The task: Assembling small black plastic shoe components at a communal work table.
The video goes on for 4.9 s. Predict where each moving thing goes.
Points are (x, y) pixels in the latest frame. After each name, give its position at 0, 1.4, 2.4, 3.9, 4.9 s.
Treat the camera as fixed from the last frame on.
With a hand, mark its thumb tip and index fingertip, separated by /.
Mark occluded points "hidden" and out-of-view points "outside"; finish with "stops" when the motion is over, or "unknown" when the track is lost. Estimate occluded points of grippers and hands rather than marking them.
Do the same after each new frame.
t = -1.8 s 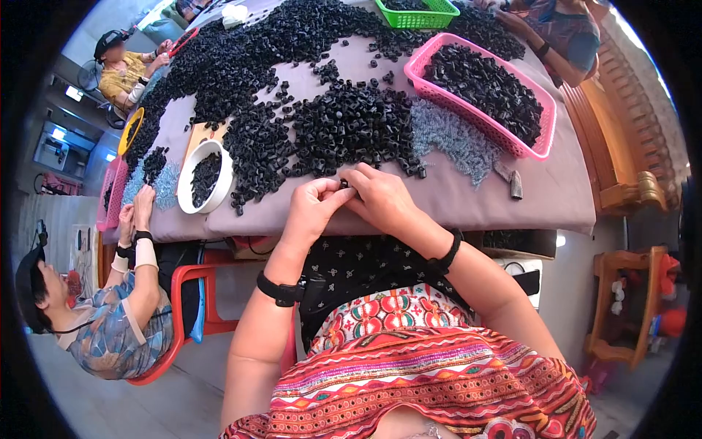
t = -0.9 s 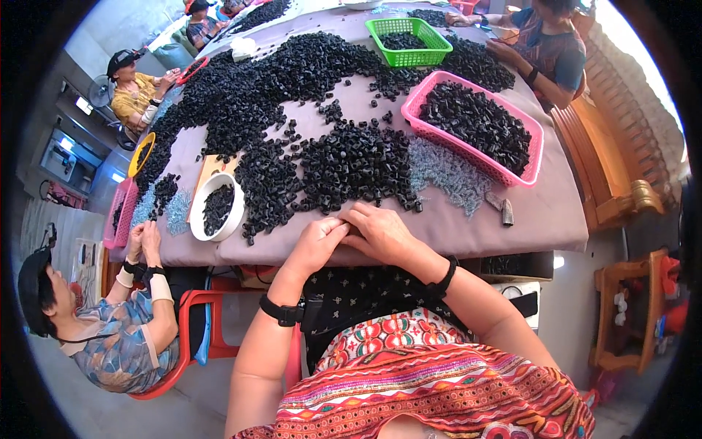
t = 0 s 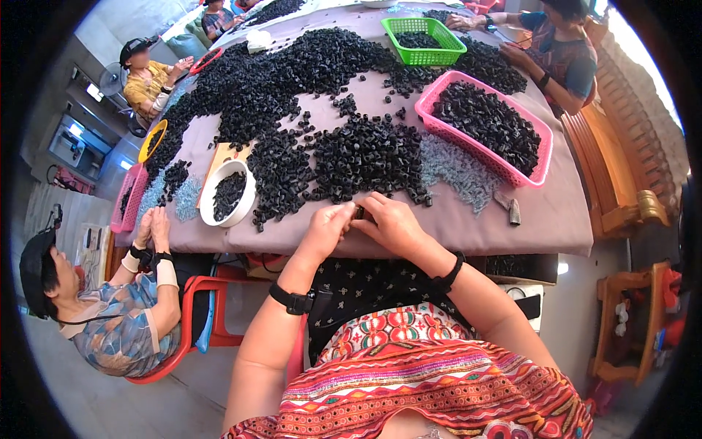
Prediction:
small black plastic component: hidden (338, 197) (340, 198) (352, 217) (348, 200)
left hand: (354, 206)/(358, 224) (338, 203)/(336, 193) (341, 203)/(338, 195) (355, 224)/(358, 215) (345, 206)/(349, 195)
right hand: (357, 222)/(361, 207) (449, 182)/(452, 169) (368, 196)/(365, 190) (356, 215)/(358, 210) (410, 193)/(408, 187)

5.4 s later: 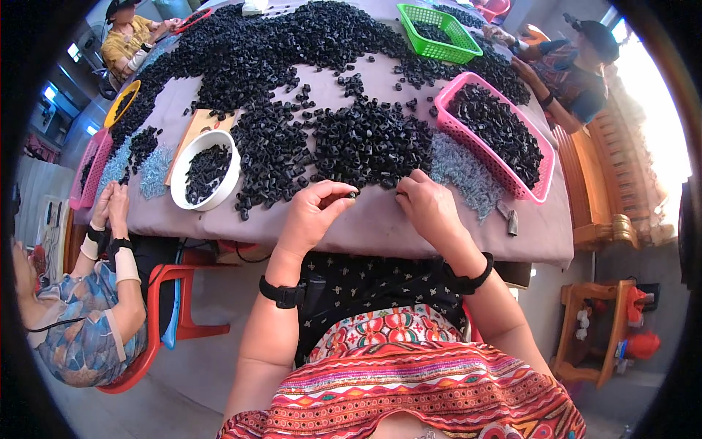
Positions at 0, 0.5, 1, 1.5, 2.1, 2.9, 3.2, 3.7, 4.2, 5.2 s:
small black plastic component: (352, 195) (355, 197) (353, 189) (346, 183) (355, 192) hidden hidden hidden hidden hidden
left hand: (351, 201)/(353, 193) (355, 203)/(356, 193) (352, 196)/(355, 191) (342, 185)/(346, 183) (349, 189)/(353, 190) (341, 199)/(343, 185) (346, 200)/(346, 187) (345, 197)/(344, 190) (355, 206)/(356, 191) (347, 200)/(350, 192)
right hand: (400, 198)/(404, 193) (363, 197)/(366, 191) (361, 190)/(358, 185) (341, 202)/(344, 174) (346, 201)/(358, 190) (437, 191)/(439, 183) (417, 196)/(419, 191) (426, 192)/(426, 186) (392, 206)/(394, 192) (452, 191)/(452, 180)

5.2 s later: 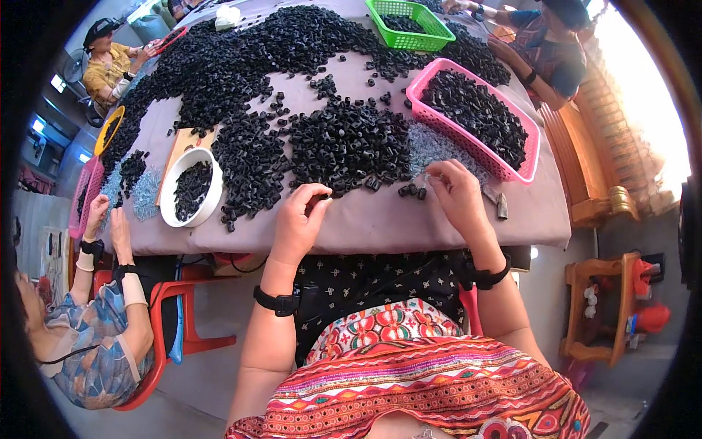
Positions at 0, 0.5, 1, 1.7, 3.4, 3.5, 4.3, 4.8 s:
small black plastic component: (324, 196) (326, 195) (328, 197) (341, 204) (332, 194) (333, 194) stops
left hand: (327, 202)/(329, 194) (327, 200)/(326, 191) (330, 203)/(328, 192) (346, 212)/(345, 196) (332, 200)/(332, 190) (332, 200)/(332, 191) stops
right hand: (433, 181)/(431, 170) (442, 197)/(434, 185) (436, 186)/(435, 180) (362, 195)/(357, 188) (370, 204)/(362, 188) (374, 204)/(366, 188) (357, 206)/(358, 193) (364, 205)/(362, 195)

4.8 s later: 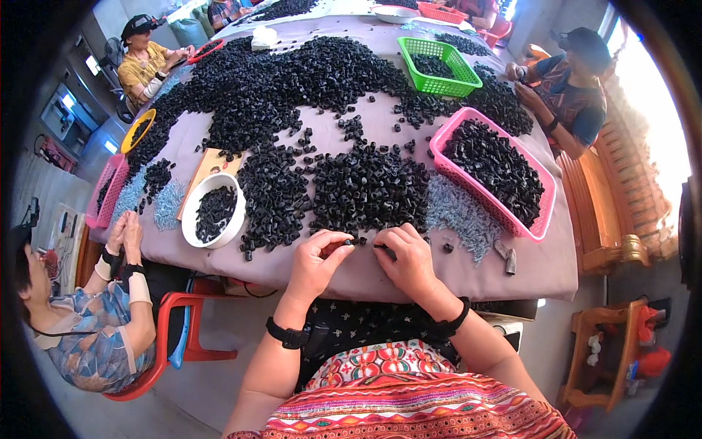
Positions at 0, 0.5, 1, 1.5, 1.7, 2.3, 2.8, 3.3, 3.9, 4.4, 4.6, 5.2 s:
small black plastic component: (350, 243) (352, 245) (359, 252) (363, 247) (363, 249) hidden hidden hidden hidden hidden hidden hidden
left hand: (350, 248)/(350, 238) (351, 251)/(353, 242) (361, 259)/(360, 250) (363, 256)/(366, 248) (361, 252)/(368, 249) (349, 237)/(357, 235) (353, 240)/(364, 244) (339, 233)/(348, 237) (345, 247)/(350, 228) (340, 241)/(340, 225) (342, 245)/(343, 226) (348, 242)/(348, 232)
right hand: (379, 250)/(378, 241) (383, 244)/(382, 234) (369, 251)/(364, 241) (371, 251)/(367, 243) (372, 252)/(364, 244) (346, 258)/(350, 229) (350, 257)/(355, 234) (396, 221)/(404, 202) (488, 206)/(496, 192) (449, 230)/(452, 229) (444, 231)/(447, 228) (381, 257)/(379, 250)

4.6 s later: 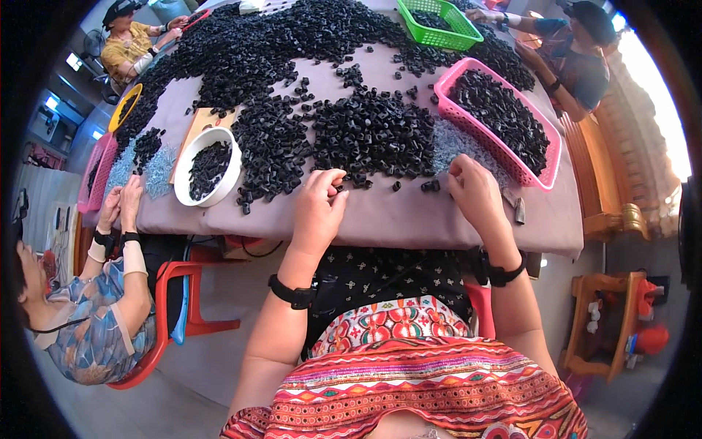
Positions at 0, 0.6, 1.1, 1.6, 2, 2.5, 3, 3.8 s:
left hand: (345, 193)/(345, 172) (351, 189)/(351, 179) (348, 188)/(350, 178) (350, 189)/(349, 180) (348, 190)/(346, 183) (342, 180)/(343, 173) (359, 193)/(362, 183) (357, 187)/(359, 182)
right hand: (451, 177)/(455, 174) (387, 204)/(385, 196) stops

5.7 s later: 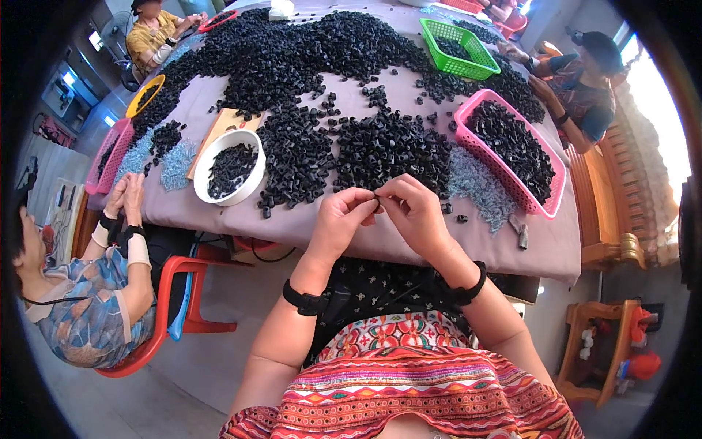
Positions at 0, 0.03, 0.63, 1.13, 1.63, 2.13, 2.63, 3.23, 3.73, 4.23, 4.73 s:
small black plastic component: hidden hidden hidden hidden hidden (361, 212) (363, 199) (367, 196) (386, 209) (390, 215) (386, 210)
small translucent blue insert: hidden hidden hidden hidden hidden hidden hidden hidden (406, 191) (396, 205) (394, 204)
left hand: (374, 202)/(378, 197) (373, 202)/(378, 197) (373, 196)/(380, 200) (382, 210)/(382, 223) (379, 207)/(384, 210) (365, 216)/(364, 207) (365, 204)/(365, 197) (368, 201)/(369, 187) (382, 217)/(386, 205) (387, 221)/(391, 214) (384, 217)/(390, 208)
right hand: (385, 200)/(384, 196) (385, 201)/(384, 196) (369, 213)/(381, 196) (375, 224)/(392, 211) (400, 199)/(415, 191) (469, 198)/(471, 194) (473, 203)/(468, 195) (462, 201)/(459, 192) (417, 208)/(408, 188) (401, 213)/(392, 194) (402, 213)/(392, 194)

